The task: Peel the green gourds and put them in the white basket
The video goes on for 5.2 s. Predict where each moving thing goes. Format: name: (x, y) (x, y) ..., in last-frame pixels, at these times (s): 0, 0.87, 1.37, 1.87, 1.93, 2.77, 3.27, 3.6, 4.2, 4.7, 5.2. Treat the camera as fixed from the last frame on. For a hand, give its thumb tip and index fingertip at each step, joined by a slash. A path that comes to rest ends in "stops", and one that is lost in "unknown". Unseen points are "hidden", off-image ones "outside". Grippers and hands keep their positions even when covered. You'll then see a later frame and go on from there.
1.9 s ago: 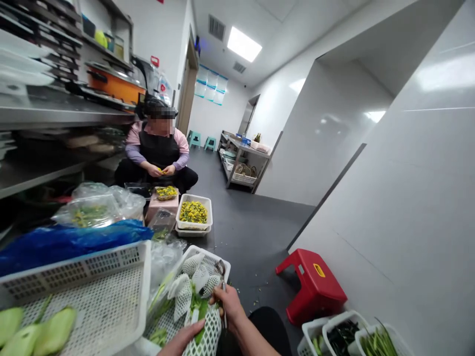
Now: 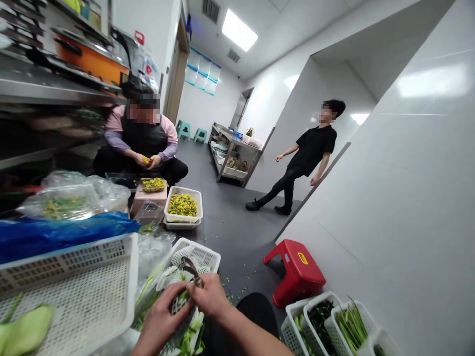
green gourd: (183, 295) (202, 271) (217, 263) (247, 241) (241, 246) (171, 304) (173, 301) (175, 308) (164, 296) (156, 293) (156, 293)
metal peeler: (192, 271) (228, 244) (247, 239) (283, 216) (266, 219) (191, 303) (198, 273) (192, 285) (196, 279) (189, 338) (181, 344)
white foam net sleeve: (178, 301) (194, 278) (199, 276) (168, 312) (174, 296) hidden hidden hidden hidden hidden hidden
left hand: (190, 295)/(191, 281) (178, 282)/(184, 289) (181, 285)/(176, 302) (178, 303)/(168, 315) (180, 308)/(170, 316) (162, 281)/(178, 287) (165, 280)/(178, 280) (172, 286)/(179, 280) (155, 278)/(167, 279) (144, 279)/(153, 277) (145, 279)/(155, 274)
right hand: (190, 281)/(202, 290) (215, 249)/(223, 262) (233, 243)/(240, 254) (263, 223)/(270, 234) (254, 228)/(262, 238) (190, 315)/(184, 321) (201, 281)/(204, 293) (194, 294)/(197, 305) (200, 286)/(203, 298) (194, 339)/(199, 350) (186, 345)/outside

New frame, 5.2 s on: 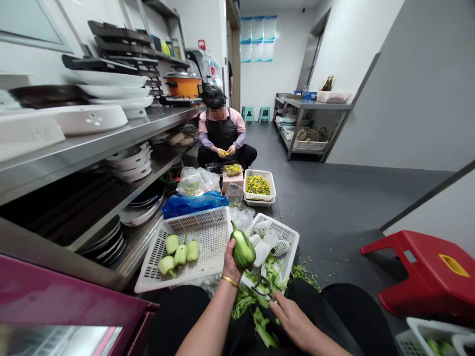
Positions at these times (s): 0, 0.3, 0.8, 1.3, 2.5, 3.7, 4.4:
green gourd: (243, 250) (249, 253) (248, 256) (246, 253) (239, 247) (250, 258) (250, 256)
metal peeler: (266, 293) (258, 239) (269, 246) (272, 298) (267, 310) (269, 246) (260, 241)
left hand: (234, 238)/(240, 236) (241, 243)/(244, 237) (239, 244)/(248, 242) (237, 243)/(243, 243) (227, 238)/(233, 235) (243, 241)/(250, 242) (243, 242)/(243, 235)
right hand: (269, 295)/(271, 303) (260, 245)/(264, 254) (273, 253)/(279, 263) (277, 303)/(283, 312) (270, 309)/(271, 314) (274, 254)/(276, 263) (264, 252)/(266, 259)

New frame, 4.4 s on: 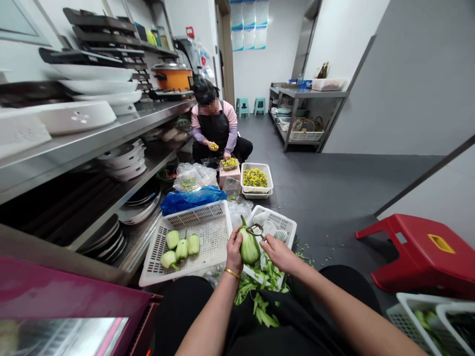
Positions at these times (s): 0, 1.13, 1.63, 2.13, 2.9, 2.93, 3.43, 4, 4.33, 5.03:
green gourd: (249, 246) (240, 240) (238, 240) (235, 239) (236, 239) (235, 239) (244, 244) (240, 239) (242, 240) (248, 246)
metal peeler: (258, 231) (256, 248) (257, 262) (263, 287) (256, 251) (259, 263) (262, 240) (262, 263) (260, 237) (259, 230)
left hand: (241, 233)/(241, 227) (229, 230)/(236, 229) (225, 231)/(230, 229) (223, 230)/(230, 228) (223, 229)/(230, 227) (221, 229)/(230, 227) (234, 231)/(246, 233) (227, 227)/(236, 231) (232, 228)/(239, 233) (236, 229)/(247, 233)
right hand: (261, 241)/(264, 249) (262, 264)/(263, 269) (262, 273)/(262, 274) (266, 283)/(266, 287) (259, 264)/(262, 270) (262, 271)/(265, 277) (265, 250)/(270, 257) (265, 275)/(267, 280) (264, 253)/(266, 257) (260, 243)/(265, 249)

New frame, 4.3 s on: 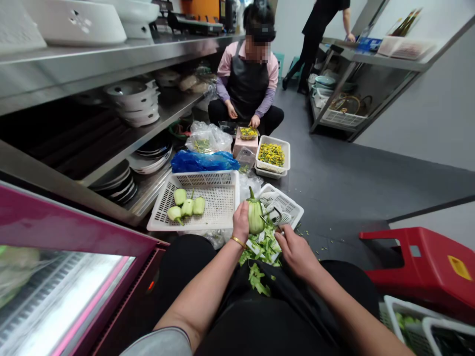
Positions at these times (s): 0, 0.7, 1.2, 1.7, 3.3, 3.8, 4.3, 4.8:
metal peeler: (275, 218) (277, 211) (281, 244) (271, 258) (284, 224) (281, 253) (268, 266) (269, 230)
right hand: (278, 235)/(278, 238) (276, 224)/(280, 231) (285, 258)/(290, 266) (275, 261)/(278, 266) (287, 235)/(291, 243) (284, 266)/(290, 275) (273, 267)/(276, 276) (270, 245)/(271, 250)

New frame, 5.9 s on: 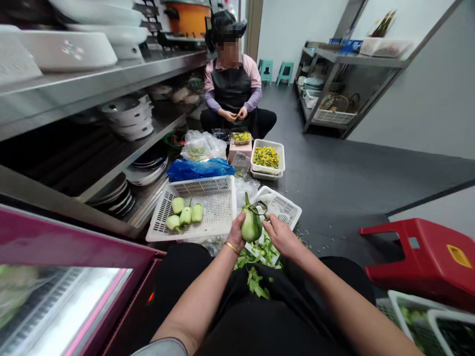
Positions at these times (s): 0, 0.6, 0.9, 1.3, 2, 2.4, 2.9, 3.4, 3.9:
green gourd: (251, 223) (251, 221) (242, 214) (251, 221) (251, 223) (248, 219) (243, 214) (242, 217) (248, 219)
metal peeler: (260, 210) (264, 215) (265, 267) (262, 211) (264, 216) (272, 227) (267, 236) (257, 237) (258, 207)
left hand: (244, 212)/(249, 212) (244, 209)/(247, 210) (234, 204)/(241, 205) (245, 210)/(248, 209) (248, 214)/(251, 209) (243, 209)/(248, 208) (235, 206)/(241, 206) (234, 205)/(241, 206) (241, 208)/(246, 207)
right hand: (263, 222)/(266, 227) (265, 227)/(268, 233) (271, 269)/(273, 275) (265, 226)/(266, 232) (264, 229)/(267, 234) (273, 237)/(278, 245) (266, 250)/(267, 255) (260, 253)/(260, 256) (259, 219)/(260, 224)

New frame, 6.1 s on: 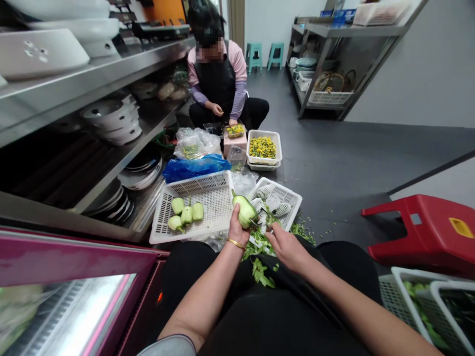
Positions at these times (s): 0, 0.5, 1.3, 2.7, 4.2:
metal peeler: (263, 220) (257, 227) (269, 260) (267, 229) (278, 253)
right hand: (268, 236)/(269, 240) (263, 243)/(263, 244) (274, 262)/(276, 268) (267, 244)/(268, 247) (281, 260)/(286, 270)

